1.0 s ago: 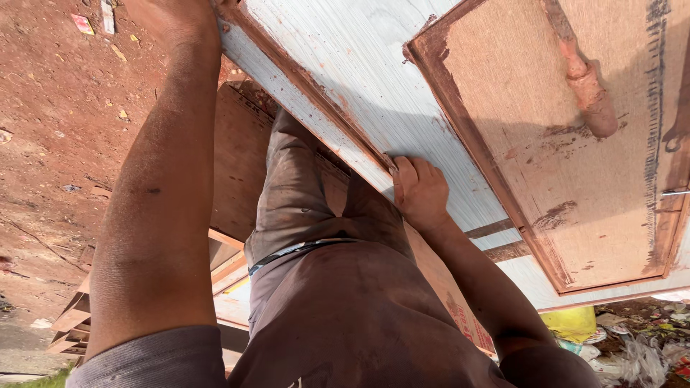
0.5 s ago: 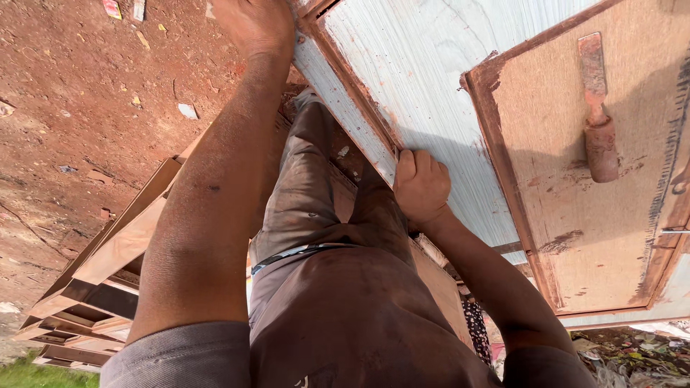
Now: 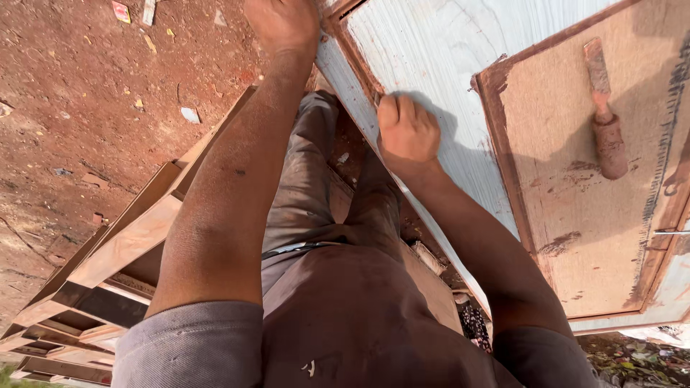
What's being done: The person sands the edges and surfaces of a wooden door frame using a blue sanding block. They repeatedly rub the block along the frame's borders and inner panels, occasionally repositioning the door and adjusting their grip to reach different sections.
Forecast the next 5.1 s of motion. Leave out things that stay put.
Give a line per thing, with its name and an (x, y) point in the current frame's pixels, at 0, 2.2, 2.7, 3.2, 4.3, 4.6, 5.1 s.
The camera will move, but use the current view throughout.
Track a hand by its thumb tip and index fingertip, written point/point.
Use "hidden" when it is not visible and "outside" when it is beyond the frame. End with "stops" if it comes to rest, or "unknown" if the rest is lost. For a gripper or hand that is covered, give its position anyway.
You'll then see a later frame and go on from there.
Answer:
folded blue-backed brown sandpaper: (379, 100) (474, 252) (477, 254) (481, 260) (486, 273) (464, 235) (461, 225)
left hand: outside (263, 37)/outside (375, 101)/(334, 97) (371, 100)/(334, 98) (379, 114)/(333, 107) (383, 112)/(344, 105) (388, 112)/(339, 104)
right hand: (390, 118)/(389, 107) (460, 242)/(463, 241) (466, 251)/(470, 249) (469, 250)/(473, 249) (471, 257)/(476, 260) (452, 232)/(455, 228) (448, 218)/(450, 216)

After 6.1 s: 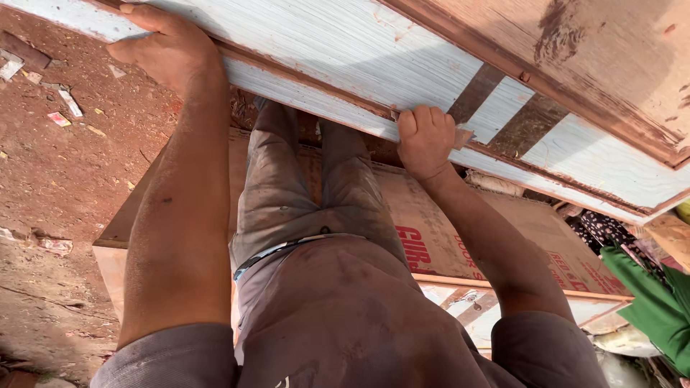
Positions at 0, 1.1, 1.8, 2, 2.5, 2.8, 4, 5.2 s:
folded blue-backed brown sandpaper: (433, 126) (486, 209) (479, 238) (462, 226) (382, 242) (390, 244) (545, 249) (444, 161)
left hand: outside/(118, 32) (120, 2)/(117, 24) (175, 37)/(132, 44) (280, 101)/(226, 69) (373, 222)/(392, 221) (360, 248)/(389, 214) (519, 239)/(529, 221) (423, 168)/(438, 119)
right hand: (414, 126)/(412, 123) (505, 190)/(500, 186) (481, 233)/(485, 198) (457, 222)/(479, 176) (395, 263)/(409, 204) (421, 232)/(422, 210) (598, 262)/(569, 222) (445, 147)/(429, 115)

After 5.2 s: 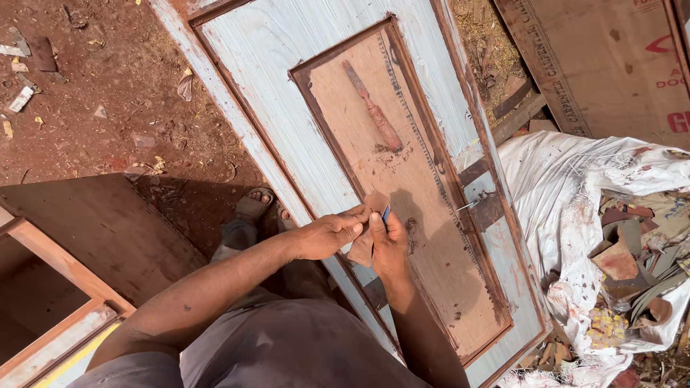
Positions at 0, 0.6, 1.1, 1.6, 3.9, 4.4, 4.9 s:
folded blue-backed brown sandpaper: (369, 227) (417, 70) (405, 45) (402, 9) (323, 225) (328, 233) (295, 186)
left hand: (360, 225)/(370, 211) (241, 90)/(206, 70) (244, 87)/(206, 64) (243, 85)/(208, 61) unknown
right hand: (374, 215)/(368, 204) (410, 69)/(422, 73) (399, 37)/(407, 45) (400, 19)/(407, 27) (324, 228)/(326, 218) (325, 230)/(328, 223) (297, 185)/(296, 177)

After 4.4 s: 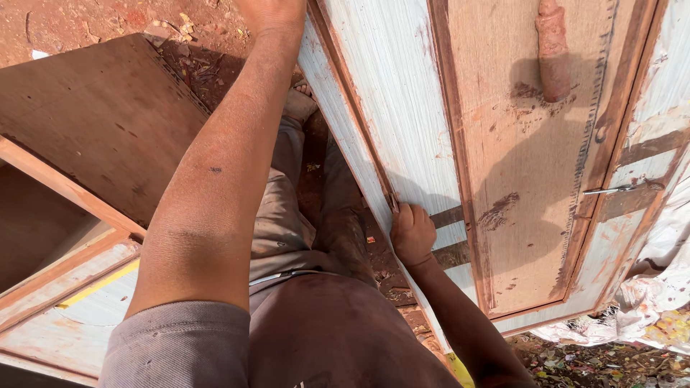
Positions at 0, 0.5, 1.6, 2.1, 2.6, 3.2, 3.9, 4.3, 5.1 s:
folded blue-backed brown sandpaper: (395, 204) (368, 137) outside outside (414, 237) (375, 307) (378, 325) (395, 334) (418, 349)
right hand: (392, 197)/(399, 190) (371, 134)/(373, 123) outside outside (413, 257)/(413, 243) (382, 304)/(383, 301) (395, 315)/(390, 307) (414, 331)/(412, 318) (423, 352)/(436, 335)

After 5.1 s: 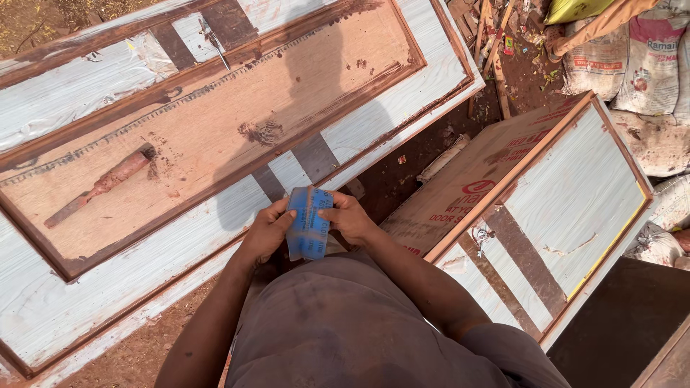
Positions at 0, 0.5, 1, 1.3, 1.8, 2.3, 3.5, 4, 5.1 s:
folded blue-backed brown sandpaper: (308, 222) (317, 221) (381, 175) (410, 159) (410, 138) (398, 124) (493, 64) (486, 62) (493, 61)
left hand: (295, 211)/(304, 199) (302, 199)/(310, 193) (371, 157)/(373, 153) (401, 142)/(400, 142) (409, 119)/(403, 114) (401, 117)/(381, 104) (483, 70)/(476, 70) (467, 79)/(466, 88) (388, 127)/(378, 129)
right hand: (319, 211)/(311, 198) (330, 200)/(322, 191) (389, 155)/(380, 149) (414, 146)/(402, 146) (416, 132)/(415, 120) (405, 145)/(401, 110) (522, 53)/(502, 52) (504, 51)/(495, 40) (473, 59)/(478, 56)

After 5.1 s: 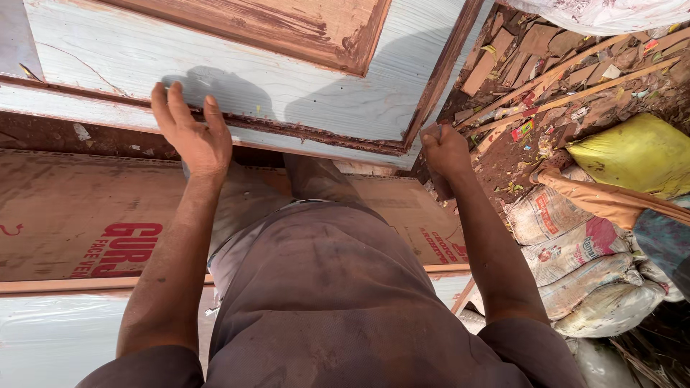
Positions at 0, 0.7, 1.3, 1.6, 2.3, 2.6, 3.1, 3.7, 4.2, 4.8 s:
folded blue-backed brown sandpaper: (437, 164) (420, 167) (419, 169) (424, 169) (326, 167) (397, 163) (347, 144) (348, 140) (345, 141) (282, 127)
left hand: (208, 105)/(179, 93) (87, 82)/(40, 93) (91, 83)/(44, 96) (98, 80)/(46, 89) (106, 90)/(57, 102) (106, 87)/(53, 98) (117, 88)/(63, 104) (108, 74)/(55, 95) (111, 78)/(55, 96) (98, 77)/(51, 94)
right hand: (423, 136)/(435, 137) (411, 141)/(417, 142) (410, 144)/(412, 144) (412, 146)/(410, 147) (331, 138)/(328, 139) (383, 143)/(384, 136) (355, 148)/(350, 142) (356, 143)/(350, 135) (353, 144)/(348, 137) (290, 129)/(285, 123)

